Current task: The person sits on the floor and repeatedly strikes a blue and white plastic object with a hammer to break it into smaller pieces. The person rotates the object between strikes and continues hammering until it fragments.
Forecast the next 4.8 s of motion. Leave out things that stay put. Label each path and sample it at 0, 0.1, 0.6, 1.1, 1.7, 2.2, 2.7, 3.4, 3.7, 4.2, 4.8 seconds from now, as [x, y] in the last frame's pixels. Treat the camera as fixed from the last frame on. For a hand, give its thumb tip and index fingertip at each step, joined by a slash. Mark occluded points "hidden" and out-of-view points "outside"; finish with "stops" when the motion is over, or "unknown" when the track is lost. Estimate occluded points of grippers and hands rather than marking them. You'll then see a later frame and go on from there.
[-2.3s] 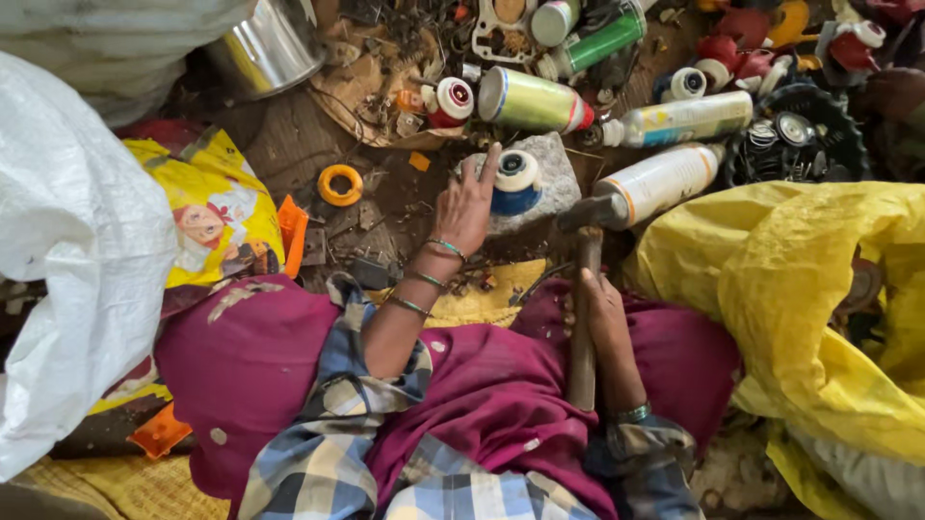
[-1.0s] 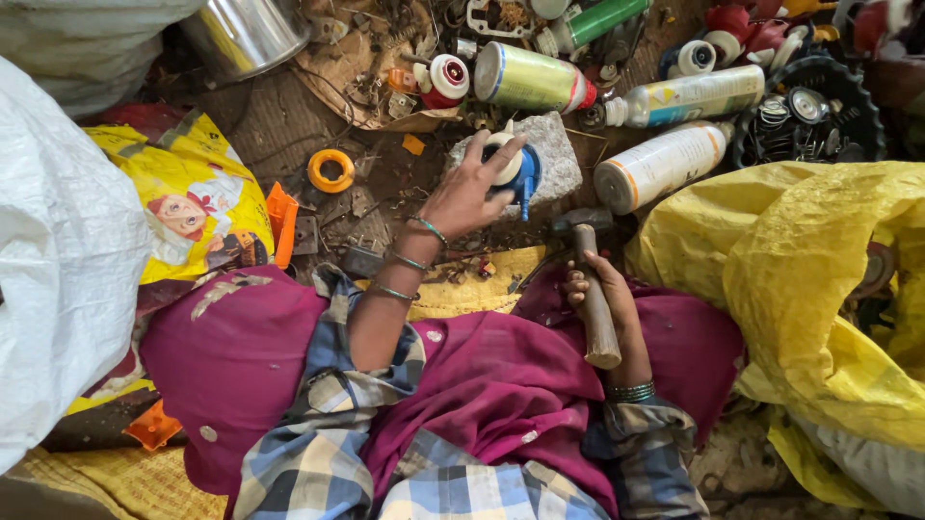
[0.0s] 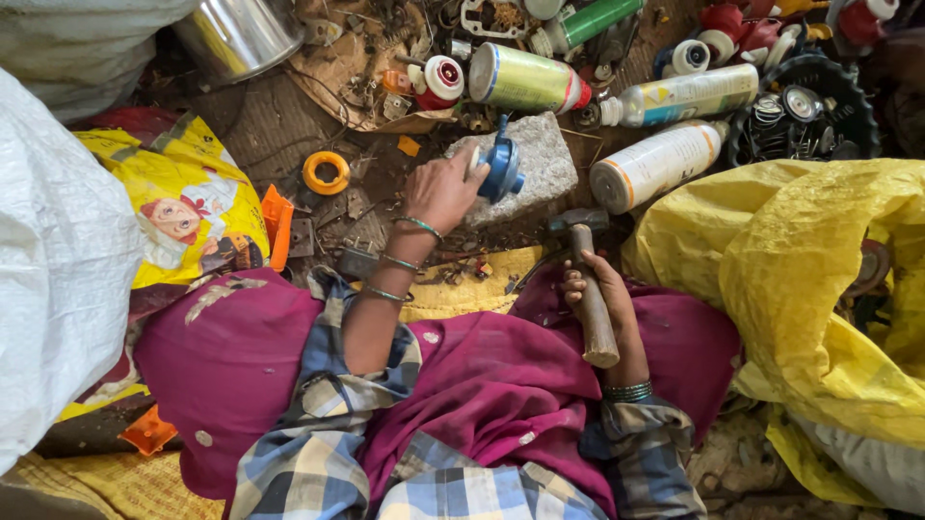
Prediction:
wooden-handled hammer: [588, 277] [589, 276] [588, 273] [583, 263] [585, 260] [585, 257] [581, 257] [576, 274] [621, 235] [698, 237] [659, 241]
left hand: [487, 169]/[474, 143] [479, 183]/[474, 137] [482, 203]/[473, 141] [483, 199]/[494, 131] [481, 200]/[493, 133] [474, 205]/[512, 136] [496, 204]/[494, 137] [501, 202]/[484, 150] [489, 204]/[479, 161] stops
right hand: [588, 253]/[572, 264] [588, 252]/[572, 263] [584, 250]/[570, 259] [575, 249]/[562, 258] [578, 248]/[564, 256] [578, 246]/[563, 253] [576, 245]/[561, 253] [560, 276]/[563, 271] [585, 275]/[599, 257] [680, 275]/[676, 240] [656, 275]/[648, 260]

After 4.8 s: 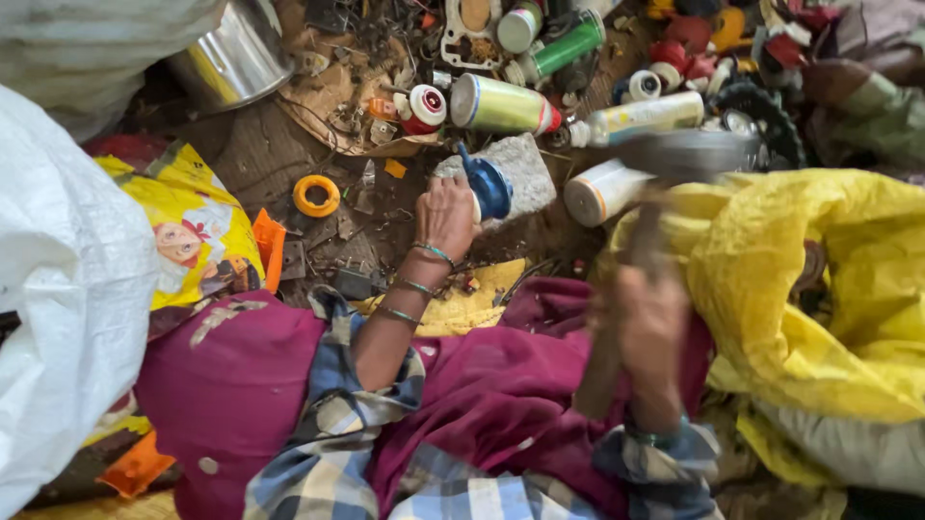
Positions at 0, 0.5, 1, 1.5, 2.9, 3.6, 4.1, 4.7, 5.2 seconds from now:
blue and white plastic regulator: [486, 192] [487, 213] [491, 198] [494, 198] [488, 171] stops
wooden-handled hammer: [639, 253] [548, 280] [547, 290] [573, 304] stops
small blue nozzle fragment: hidden [414, 109] [414, 109] [414, 109] [414, 109] [414, 109] [500, 203] [494, 221] [805, 224]
left hand: [480, 226]/[466, 190] [477, 217]/[467, 196] [484, 233]/[465, 188] [482, 240]/[468, 169] [421, 145]/[399, 129] [327, 124]/[329, 111] [477, 212]/[461, 197] [477, 212]/[472, 197] [474, 190]/[466, 170]
right hand: [636, 284]/[627, 271] [541, 269]/[537, 260] [536, 282]/[530, 301] [507, 226]/[530, 178] [495, 229]/[509, 188] [499, 221]/[514, 184] [476, 238]/[480, 201] [470, 234]/[453, 217] [713, 209]/[713, 201]

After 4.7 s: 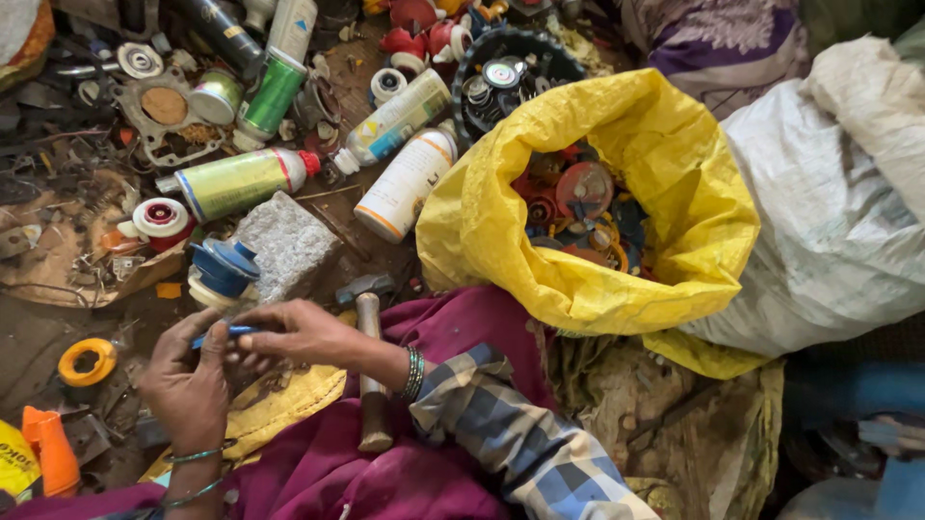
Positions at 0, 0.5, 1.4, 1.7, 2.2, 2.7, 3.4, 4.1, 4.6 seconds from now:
blue and white plastic regulator: [223, 273] [223, 273] [253, 271] [277, 274] [311, 287] [306, 272] [281, 291] [278, 292] [285, 282]
small blue nozzle fragment: [225, 335] [467, 206] hidden hidden hidden hidden hidden hidden hidden
left hand: [222, 325]/[212, 311] [190, 314]/[171, 298] [294, 288]/[201, 241] [292, 297]/[234, 245] [292, 301]/[302, 273] [288, 306]/[270, 240] [258, 278]/[261, 270] [254, 273]/[256, 262] [280, 275]/[267, 252]
right hand: [249, 338]/[230, 327] [445, 195]/[427, 195] [311, 272]/[305, 269] [318, 258]/[310, 257] [329, 262]/[309, 269] [328, 259]/[315, 244] [286, 314]/[296, 260] [296, 291]/[295, 264] [300, 280]/[309, 257]

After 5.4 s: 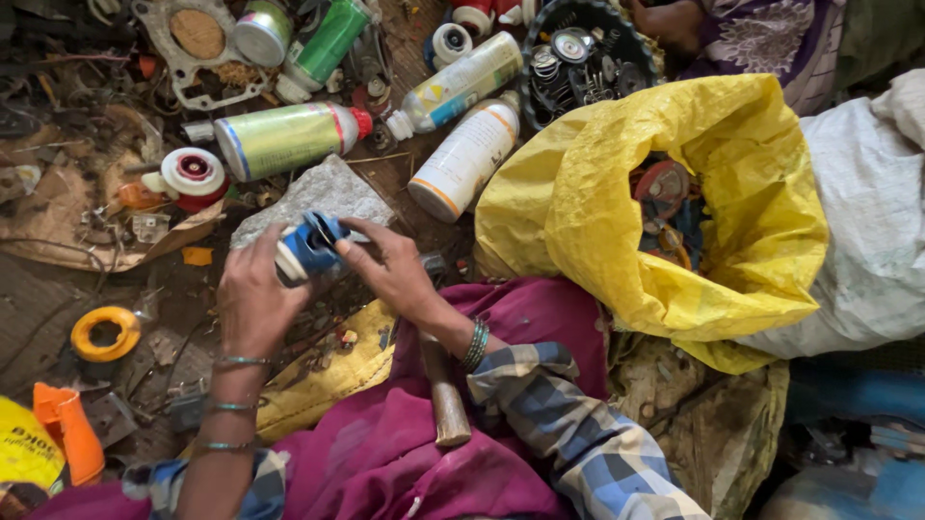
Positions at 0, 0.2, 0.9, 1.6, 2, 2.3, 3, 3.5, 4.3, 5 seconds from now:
blue and white plastic regulator: [308, 247] [306, 242] [323, 243] [328, 237] [324, 237] [321, 238] [324, 239] [327, 236] stops
wooden-handled hammer: [435, 354] [435, 354] [438, 340] [342, 368] [381, 369] [349, 347] [343, 343] [511, 357] [424, 298] [471, 299]
left hand: [312, 280]/[285, 222] [302, 279]/[268, 221] [315, 278]/[269, 217] [318, 268]/[278, 220] [317, 265]/[276, 225] [316, 265]/[275, 227] [313, 262]/[280, 229] [322, 270]/[279, 231] [328, 268]/[283, 231] [329, 267]/[287, 228]
right hand: [343, 245]/[343, 219] [371, 241]/[369, 219] [428, 314]/[426, 314] [369, 348]/[369, 286] [417, 357]/[429, 306] [368, 333]/[373, 284] [363, 322]/[369, 277] [495, 331]/[473, 281] [413, 295]/[416, 278] [465, 291]/[465, 250]

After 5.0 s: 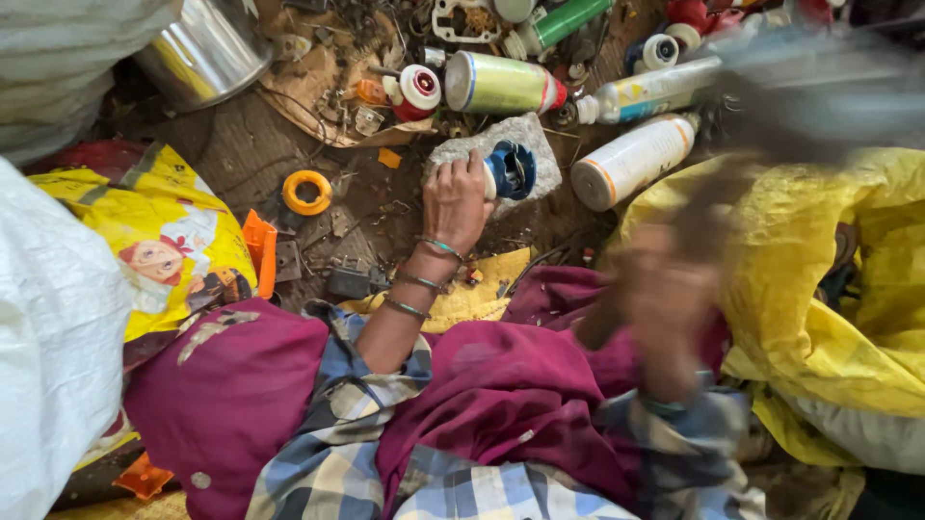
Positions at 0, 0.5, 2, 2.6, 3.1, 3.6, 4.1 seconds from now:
blue and white plastic regulator: [506, 172] [504, 169] [503, 163] [515, 155] [528, 168] [529, 170] [529, 175]
wooden-handled hammer: [705, 214] [775, 216] [582, 244] [587, 280] stops
left hand: [489, 202]/[477, 156] [491, 201]/[474, 153] [501, 191]/[476, 146] [509, 186]/[496, 144] [527, 201]/[506, 166] [532, 206]/[514, 126] [511, 206]/[530, 147]
right hand: [660, 229]/[656, 204] [734, 268]/[720, 231] [572, 248]/[565, 251] [566, 221]/[585, 215] [557, 185]/[560, 144] [552, 193]/[557, 147] [546, 189]/[547, 158]

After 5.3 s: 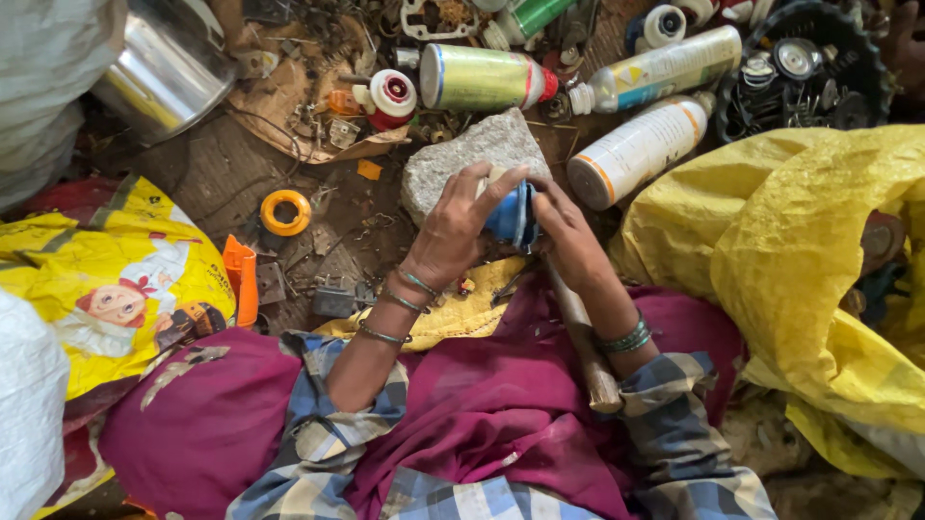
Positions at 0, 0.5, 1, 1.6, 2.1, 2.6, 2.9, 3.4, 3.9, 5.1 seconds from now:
blue and white plastic regulator: [510, 214] [522, 207] [494, 209] [482, 216] [485, 214] [463, 208] [476, 209] [477, 213] [477, 215] [483, 181]
left hand: [477, 220]/[520, 167] [521, 233]/[507, 154] [489, 188]/[482, 160] [476, 183]/[473, 171] [471, 179]/[470, 170] [456, 169]/[456, 166] [476, 177]/[467, 167] [493, 181]/[476, 167] [482, 181]/[476, 171] [495, 218]/[473, 146]
right hand: [545, 195]/[522, 178] [562, 192]/[529, 181] [526, 215]/[510, 195] [500, 238]/[499, 199] [502, 232]/[499, 201] [471, 252]/[485, 195] [482, 249]/[490, 186] [479, 243]/[493, 182] [488, 248]/[491, 182] [505, 206]/[510, 173]

